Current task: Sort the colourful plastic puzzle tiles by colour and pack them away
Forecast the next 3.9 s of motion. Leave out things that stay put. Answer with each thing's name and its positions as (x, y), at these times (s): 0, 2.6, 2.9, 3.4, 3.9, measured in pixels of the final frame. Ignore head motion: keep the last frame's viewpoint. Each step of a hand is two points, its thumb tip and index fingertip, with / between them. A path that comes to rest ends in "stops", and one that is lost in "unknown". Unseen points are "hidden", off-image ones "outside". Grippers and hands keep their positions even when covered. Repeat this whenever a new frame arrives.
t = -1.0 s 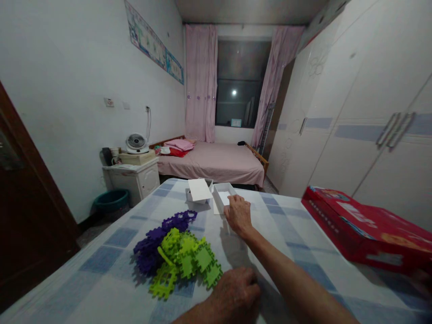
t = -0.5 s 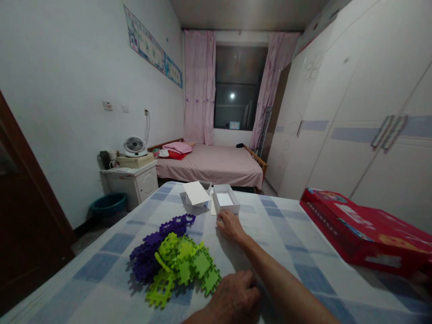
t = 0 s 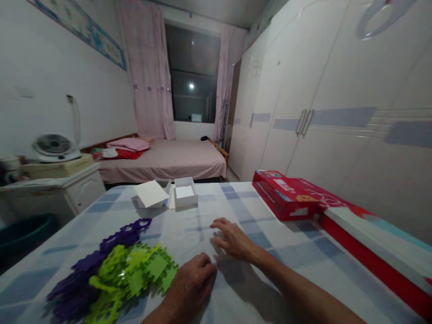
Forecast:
red box base with white interior: (381, 268) (276, 304) (275, 293) (268, 286) (251, 261)
red-edged white box lid: (381, 238) (302, 251) (287, 231) (230, 223) (230, 223)
bunch of teal puzzle tiles: hidden (259, 305) (259, 305) (259, 305) (237, 258)
left hand: (210, 274)/(214, 279) (203, 272)/(208, 246) (226, 314)/(226, 270) outside/(219, 281) (217, 294)/(193, 272)
right hand: (217, 237)/(210, 227) (353, 248)/(346, 240) (334, 233)/(325, 234) (313, 246)/(296, 237) unknown

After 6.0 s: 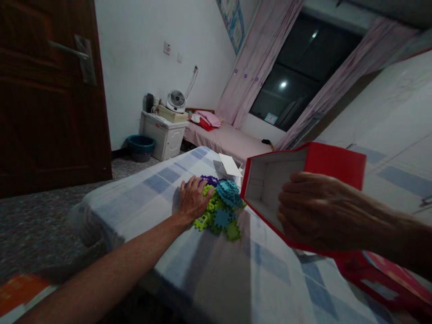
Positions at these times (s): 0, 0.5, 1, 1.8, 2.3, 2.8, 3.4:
red box base with white interior: (297, 193) (300, 208) (301, 215) (295, 199) stops
red printed shoebox with hinged lid: (378, 279) (378, 279) (378, 279) (378, 279) (370, 253) (367, 252) outside
left hand: (212, 188)/(209, 182) (224, 201)/(230, 192) (274, 251)/(284, 248) (266, 246)/(272, 247) (265, 248)/(270, 247) (264, 247)/(269, 246) (280, 266)/(298, 268)

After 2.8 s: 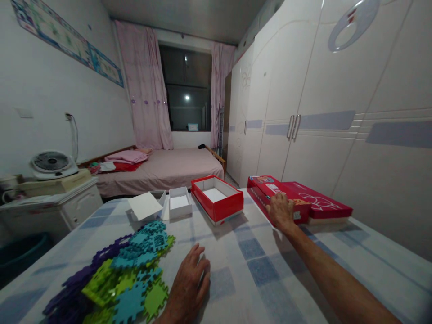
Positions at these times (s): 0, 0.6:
red printed shoebox with hinged lid: (275, 199) (305, 266)
left hand: (206, 273)/(210, 267) (219, 286)/(232, 272)
right hand: (272, 203)/(274, 202) (306, 301)/(298, 297)

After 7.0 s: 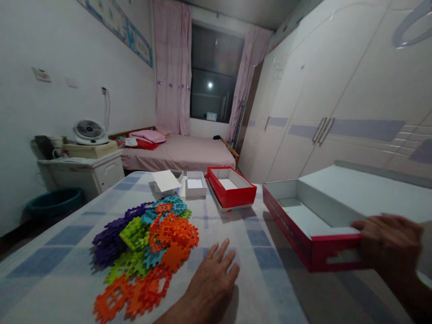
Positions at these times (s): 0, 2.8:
red printed shoebox with hinged lid: (321, 221) (276, 192)
left hand: (234, 275)/(236, 269) (248, 277)/(250, 269)

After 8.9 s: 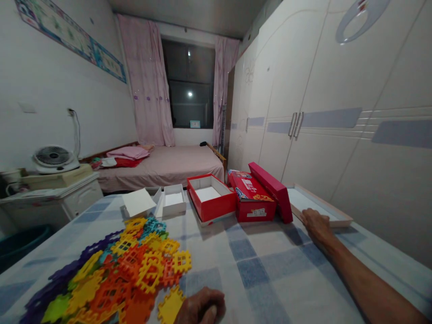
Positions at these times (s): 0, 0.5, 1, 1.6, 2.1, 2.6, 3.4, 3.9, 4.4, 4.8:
shallow beige box base: (316, 205) (311, 204) (294, 210) stops
bunch of teal puzzle tiles: (153, 229) (153, 229) (153, 229) (153, 229) (153, 229) (153, 229) (153, 229) (153, 229) (140, 238) (138, 241)
bunch of orange puzzle tiles: (128, 283) (128, 283) (128, 283) (128, 283) (128, 283) (128, 283) (128, 283) (135, 307) (145, 293) (154, 284)
bunch of yellow puzzle tiles: (132, 261) (132, 261) (132, 261) (132, 261) (132, 261) (152, 249) (170, 243) (160, 271) stops
bunch of purple puzzle tiles: (61, 274) (61, 274) (61, 274) (77, 255) (162, 261) (179, 290) stops
right hand: (302, 215)/(304, 219) (305, 215)/(305, 219) (276, 249)/(272, 244) (212, 266)/(207, 266) (211, 266)/(207, 271) (211, 266)/(208, 273) (211, 268)/(209, 278) (162, 231)/(168, 217) (144, 235)/(151, 222) (150, 234)/(149, 233)

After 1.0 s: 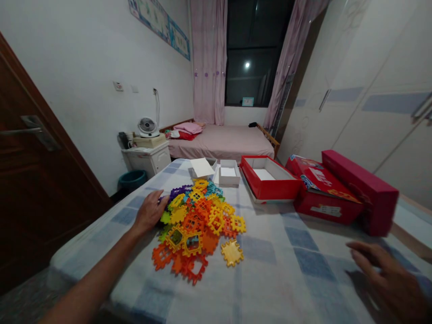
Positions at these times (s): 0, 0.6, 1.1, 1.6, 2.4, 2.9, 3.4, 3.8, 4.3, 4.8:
bunch of teal puzzle tiles: (213, 190) (213, 190) (213, 190) (213, 190) (213, 190) (213, 190) (203, 195) (206, 196) (218, 209) (214, 203)
bunch of orange puzzle tiles: (194, 238) (194, 238) (194, 238) (194, 238) (194, 238) (205, 239) (210, 233) (217, 230) (204, 243) (246, 247)
bunch of yellow puzzle tiles: (203, 219) (203, 219) (203, 219) (213, 206) (232, 206) (231, 223) stops
bunch of purple puzzle tiles: (177, 193) (180, 191) (235, 216) (245, 243) stops
left hand: (169, 198)/(168, 193) (185, 194)/(179, 187) (239, 225)/(238, 202) (211, 187)/(208, 183) (226, 205)/(231, 200) (183, 311)/(201, 248) (202, 275)/(209, 232) (214, 255)/(218, 221) (247, 253)/(261, 244) (229, 269)/(243, 230)
right hand: (352, 255)/(344, 248) (267, 239)/(262, 237) (266, 239)/(261, 241) (265, 239)/(260, 243) (265, 240)/(262, 247) (223, 195)/(227, 185) (206, 194)/(210, 186) (214, 194)/(212, 193) (259, 226)/(253, 220) (278, 215)/(273, 205)

